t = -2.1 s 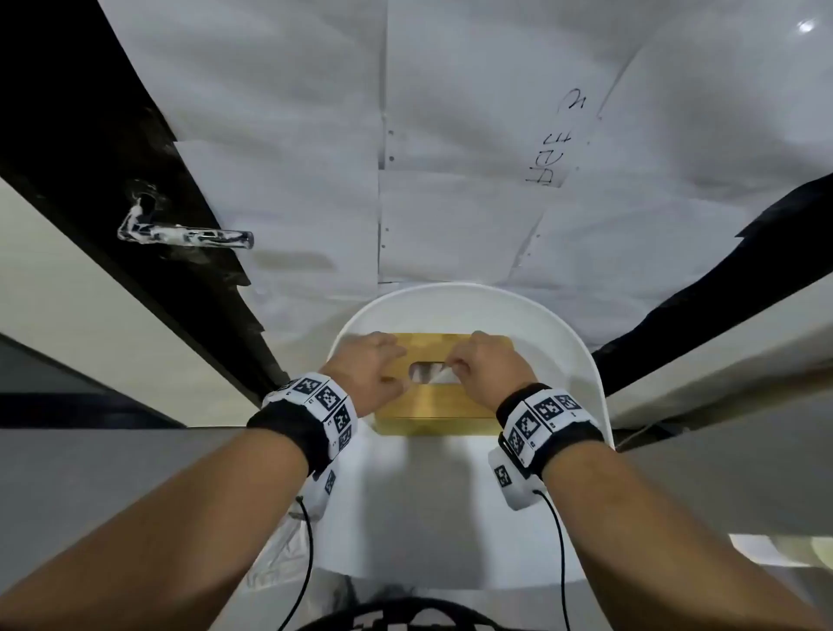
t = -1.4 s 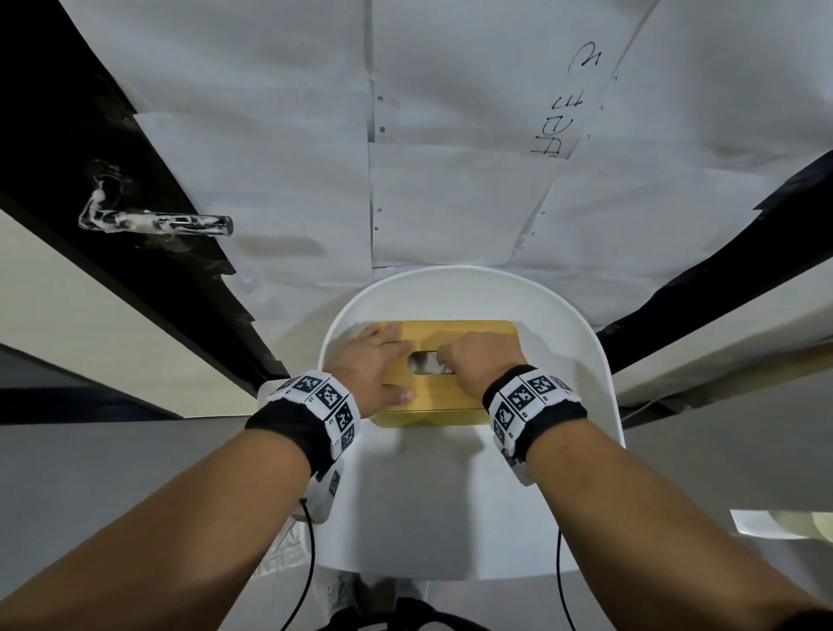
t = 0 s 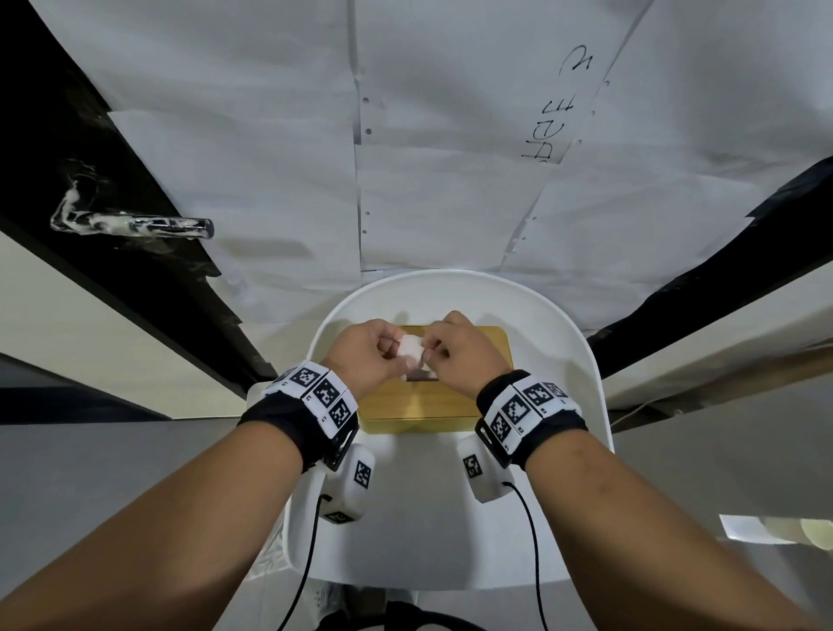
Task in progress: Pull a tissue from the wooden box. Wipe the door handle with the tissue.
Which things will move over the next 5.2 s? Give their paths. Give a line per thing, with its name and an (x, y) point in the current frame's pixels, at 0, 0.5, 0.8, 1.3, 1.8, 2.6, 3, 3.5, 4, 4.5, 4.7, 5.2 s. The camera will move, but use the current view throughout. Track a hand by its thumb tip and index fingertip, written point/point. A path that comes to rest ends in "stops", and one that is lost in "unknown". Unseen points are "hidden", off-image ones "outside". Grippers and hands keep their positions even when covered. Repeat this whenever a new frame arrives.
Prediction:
white tissue: (411, 350) (400, 329) (367, 319) (234, 293) (97, 284) (148, 206) (157, 214) (168, 228) (165, 227) (170, 228) (166, 228) (189, 231)
left hand: (412, 359)/(406, 341) (372, 302)/(370, 313) (335, 297)/(334, 310) (202, 279)/(196, 290) (69, 266)/(68, 272) outside outside outside outside outside outside outside
right hand: (426, 352)/(425, 352) (456, 323)/(426, 324) (397, 293)/(399, 285) (271, 244)/(264, 260) (128, 236)/(124, 250) (156, 168)/(157, 187) (155, 204)/(164, 204) (184, 218)/(198, 233) (197, 232)/(194, 243) (213, 228)/(199, 238) (213, 235)/(198, 246) (229, 233)/(219, 245)

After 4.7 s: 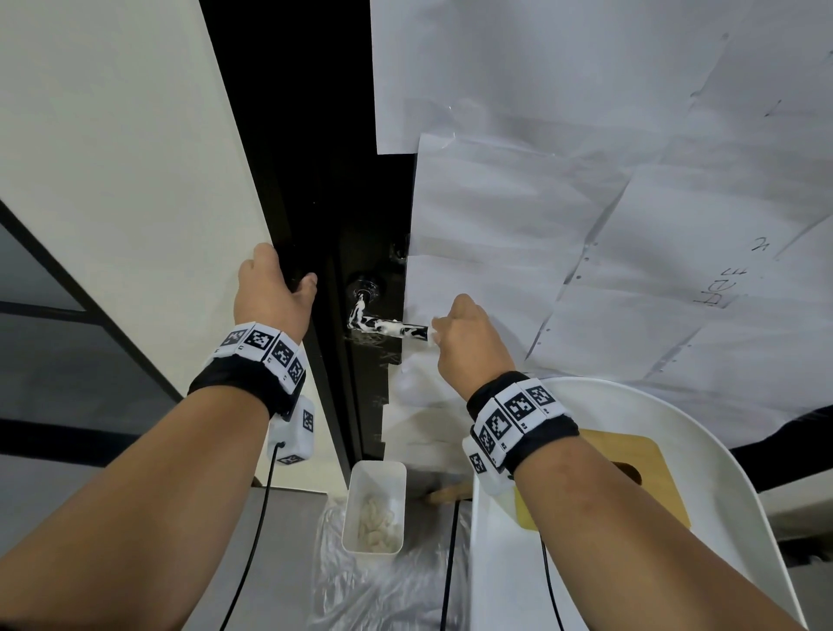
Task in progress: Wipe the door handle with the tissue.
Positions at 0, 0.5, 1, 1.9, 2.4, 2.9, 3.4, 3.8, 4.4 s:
white tissue: (432, 334) (442, 337) (450, 336) (431, 358) (440, 330) (413, 334) (414, 334) (426, 335) (422, 335)
right hand: (459, 341)/(447, 349) (466, 340)/(457, 348) (472, 337)/(461, 348) (446, 357)/(443, 361) (456, 315)/(454, 329) (440, 345)/(425, 350) (444, 349)/(425, 348) (446, 346)/(439, 345) (449, 347)/(433, 347)

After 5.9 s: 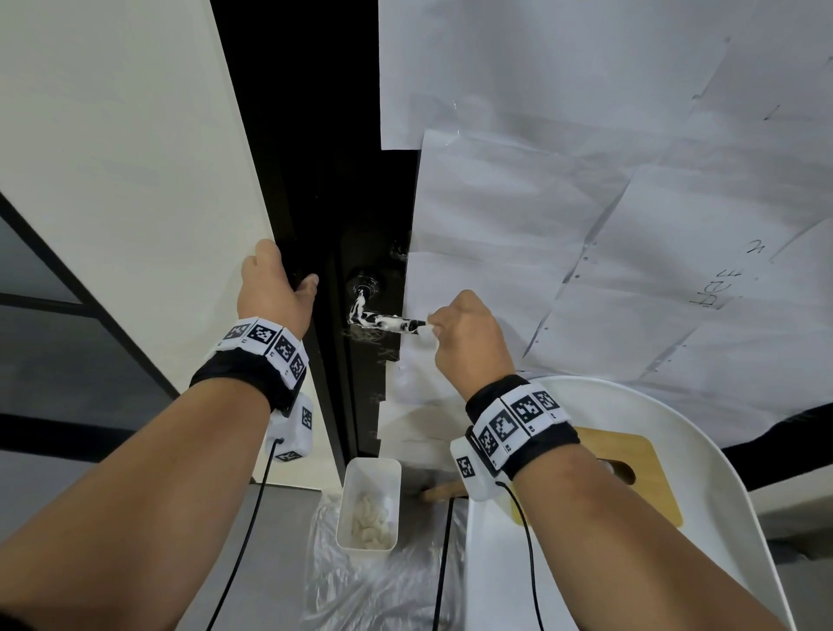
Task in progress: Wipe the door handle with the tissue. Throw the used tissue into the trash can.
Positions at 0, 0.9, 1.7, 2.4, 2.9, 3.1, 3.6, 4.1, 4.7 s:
white tissue: (426, 330) (416, 329) (411, 333) (429, 372) (416, 343) (386, 344) (396, 350) (396, 333) (377, 331)
left hand: (313, 275)/(282, 268) (312, 276)/(281, 269) (311, 276)/(282, 269) (312, 275)/(283, 267) (312, 275)/(282, 268) (311, 276)/(282, 269) (313, 276)/(281, 275) (308, 297)/(305, 273) (371, 356)/(363, 344)
right hand: (453, 335)/(434, 332) (444, 338)/(423, 328) (441, 338)/(417, 328) (450, 372)/(428, 362) (427, 352)/(429, 341) (399, 352)/(396, 340) (416, 345)/(403, 337) (418, 332)/(411, 315) (393, 330)/(390, 312)

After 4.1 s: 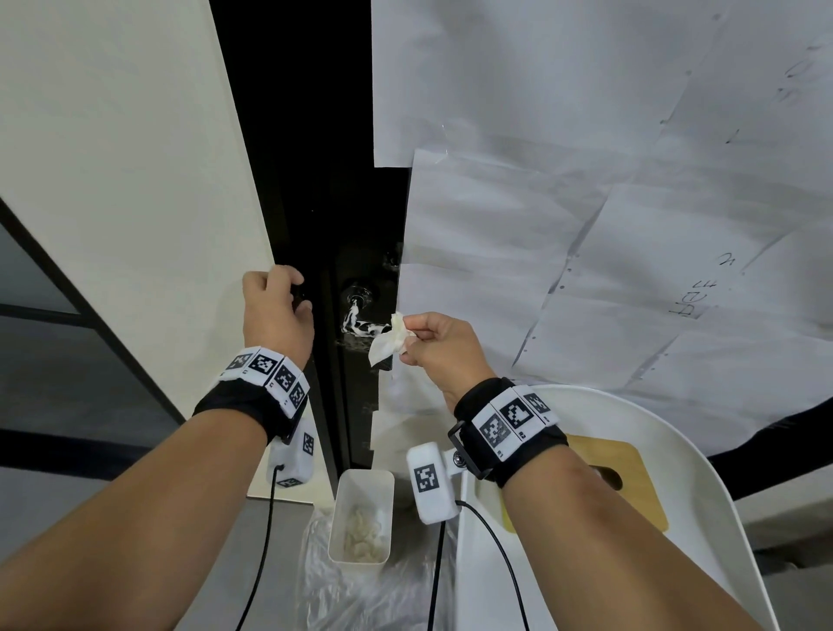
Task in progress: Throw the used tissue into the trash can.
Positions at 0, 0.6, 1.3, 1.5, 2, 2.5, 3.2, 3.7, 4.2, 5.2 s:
white tissue: (388, 341) (370, 339) (375, 336) (373, 329) (364, 330) (404, 347) (384, 356) (391, 370) (392, 343) (401, 340)
left hand: (303, 306)/(301, 283) (364, 363)/(356, 351) (326, 330)/(325, 335) (327, 309)/(326, 316) (324, 306)/(326, 314) (348, 341)/(367, 327) (376, 327)/(385, 313) (376, 345)/(378, 346) (382, 312)/(382, 314) (378, 353)/(388, 345)
right hand: (410, 340)/(403, 323) (386, 338)/(382, 320) (434, 340)/(416, 325) (415, 345)/(401, 331) (407, 329)/(407, 344) (406, 304)/(405, 328) (411, 340)/(400, 333) (411, 345)/(400, 343) (422, 332)/(410, 319) (429, 336)/(429, 336)

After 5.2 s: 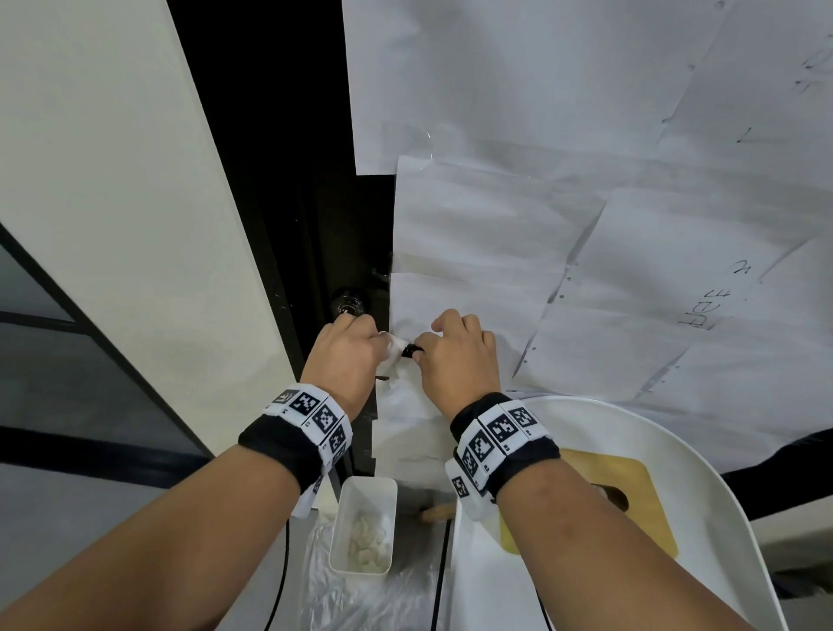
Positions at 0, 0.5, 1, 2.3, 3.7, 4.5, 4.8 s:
white tissue: (392, 351) (373, 348) (356, 345) (346, 339) (350, 373) (377, 365) (368, 377)
left hand: (368, 365)/(378, 357) (352, 362)/(370, 351) (333, 359)/(356, 344) (334, 342)/(342, 329) (348, 361)/(347, 359) (367, 366)/(377, 358) (367, 381)/(370, 374)

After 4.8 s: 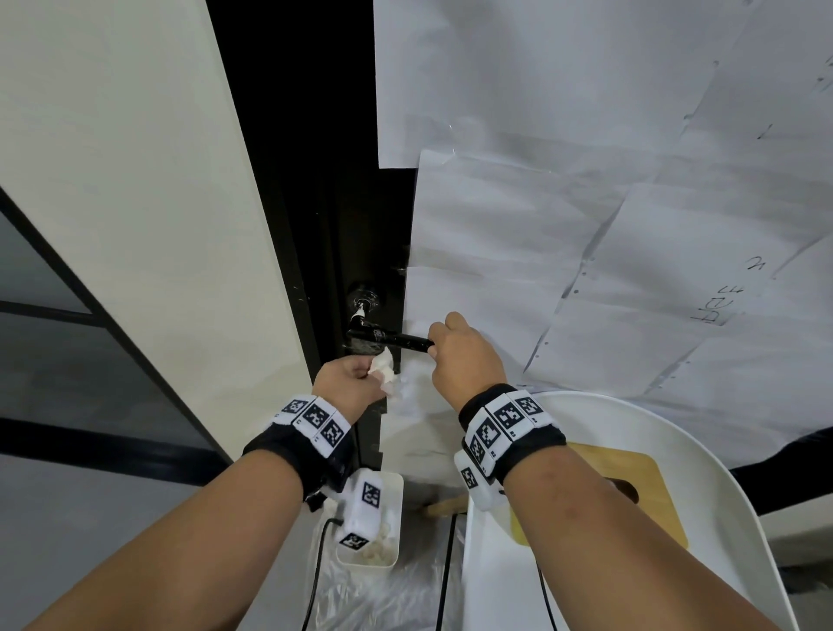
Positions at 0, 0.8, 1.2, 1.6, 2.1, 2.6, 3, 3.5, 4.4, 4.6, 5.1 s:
white tissue: (383, 370) (361, 322) (383, 323) (380, 329) (386, 329) (363, 301) (371, 310) (362, 308) (364, 318) (359, 333) (354, 311)
left hand: (382, 373)/(385, 367) (359, 322)/(356, 321) (383, 333)/(381, 318) (365, 332)/(372, 328) (368, 339)/(379, 332) (344, 300)/(354, 295) (349, 304)/(368, 304) (343, 293)/(358, 290) (343, 316)/(363, 311) (332, 315)/(356, 321) (340, 312)/(349, 307)

